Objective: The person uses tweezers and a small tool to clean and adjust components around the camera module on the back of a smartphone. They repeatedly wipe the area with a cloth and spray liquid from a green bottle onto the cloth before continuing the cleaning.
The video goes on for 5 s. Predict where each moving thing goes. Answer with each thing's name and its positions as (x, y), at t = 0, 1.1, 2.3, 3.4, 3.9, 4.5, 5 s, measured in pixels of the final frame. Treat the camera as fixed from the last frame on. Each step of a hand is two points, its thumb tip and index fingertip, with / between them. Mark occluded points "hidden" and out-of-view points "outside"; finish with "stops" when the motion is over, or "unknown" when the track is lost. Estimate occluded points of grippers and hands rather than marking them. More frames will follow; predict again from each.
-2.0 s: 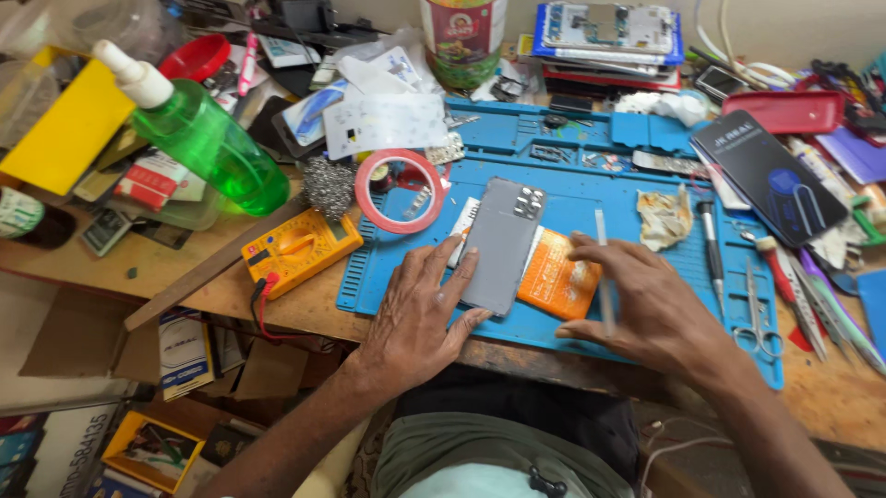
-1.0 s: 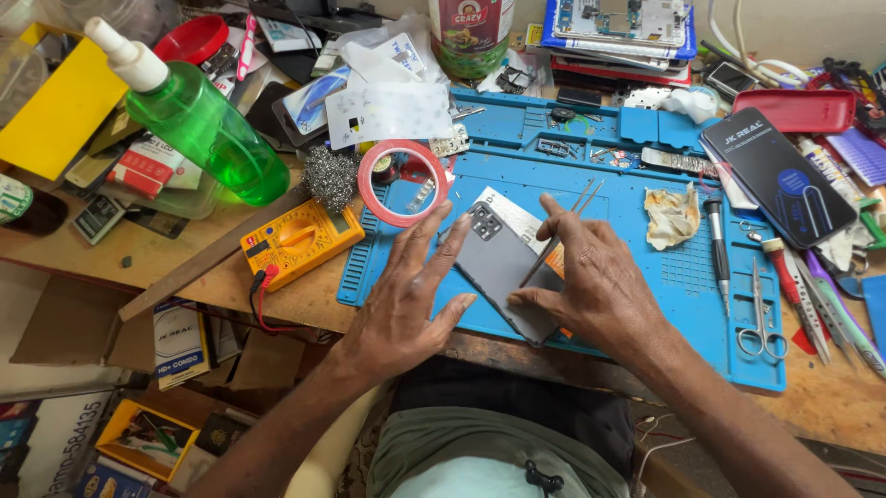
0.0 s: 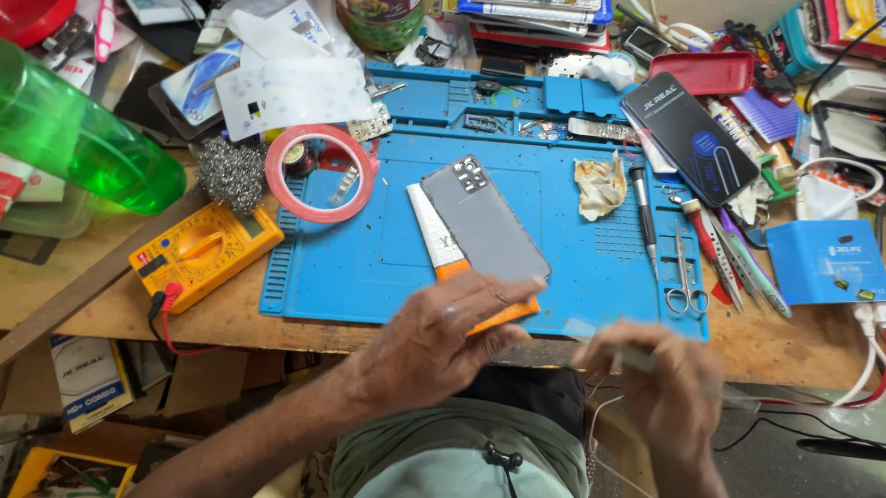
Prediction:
gray smartphone: (485, 225) (447, 225) (482, 223) (456, 235) stops
orange and white packet: (450, 260) (485, 236) (481, 274) (493, 243) stops
metal tweezers: (651, 362) (611, 265) (566, 206) (596, 239) stops
stained cloth: (599, 187) (599, 187) (599, 187) (613, 192) (499, 208) (490, 204) (391, 73)
green spray bottle: (76, 138) (76, 138) (76, 138) (76, 138) (76, 138) (76, 138) (46, 104)
left hand: (521, 339)/(536, 287) (453, 244)/(436, 163) (450, 280)/(461, 208) (461, 283)/(481, 242) (492, 194)/(500, 160) (476, 202)/(490, 181) (72, 67)/outside
right hand: (668, 351)/(607, 343) (542, 288)/(575, 238) (533, 219)/(538, 183) (607, 202)/(624, 189) (572, 157)/(517, 153) (523, 165)/(510, 168) (418, 100)/(407, 47)

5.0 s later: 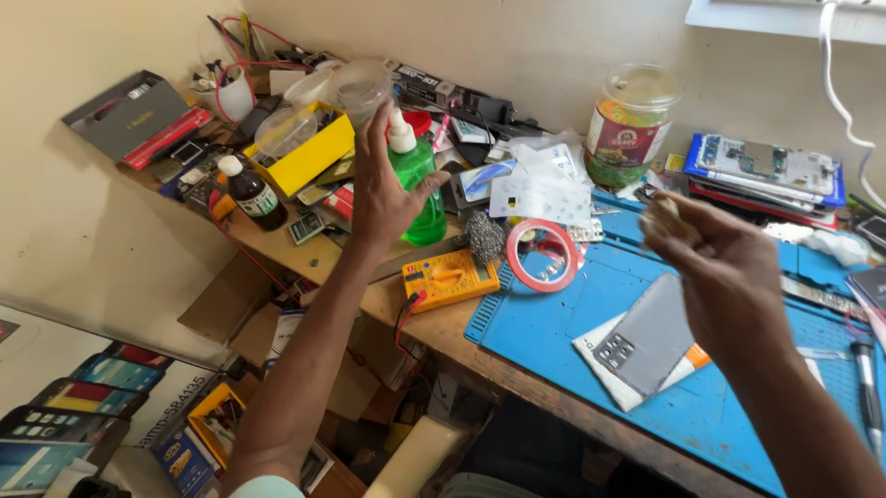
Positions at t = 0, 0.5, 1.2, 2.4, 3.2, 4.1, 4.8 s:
gray smartphone: (651, 335) (651, 335) (651, 335) (651, 335) (651, 335) (651, 335) (701, 357)
stained cloth: (667, 219) (657, 233) (561, 209) (571, 203) (568, 202) hidden (771, 441)
green spray bottle: (415, 184) (535, 264) (545, 272) (551, 264) (556, 262) (404, 181) (437, 199)
left hand: (450, 171)/(386, 101) (559, 283)/(520, 195) (588, 276)/(544, 204) (594, 263)/(550, 192) (590, 271)/(554, 204) (434, 167)/(372, 115) (666, 405)/(705, 349)
right hand: (657, 241)/(657, 207) (669, 232)/(662, 230) (567, 223)/(564, 203) (579, 219)/(575, 192) (568, 219)/(575, 190) unknown

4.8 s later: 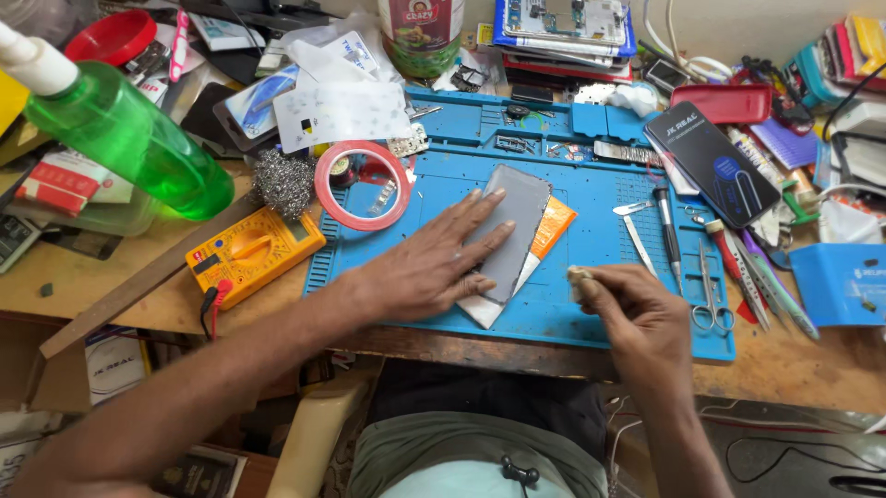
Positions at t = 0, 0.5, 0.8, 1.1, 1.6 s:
gray smartphone: (508, 232) (496, 211) (489, 210) (484, 207) (481, 208)
orange and white packet: (532, 256) (528, 228) stops
stained cloth: (579, 282) (554, 243) (515, 280) (521, 270) hidden
left hand: (495, 283)/(518, 217) (497, 287)/(506, 245) (497, 289)/(505, 253) (495, 289)/(501, 251) (493, 290)/(488, 242)
right hand: (582, 276)/(578, 265) (564, 251)/(558, 239) (524, 274)/(523, 262) stops

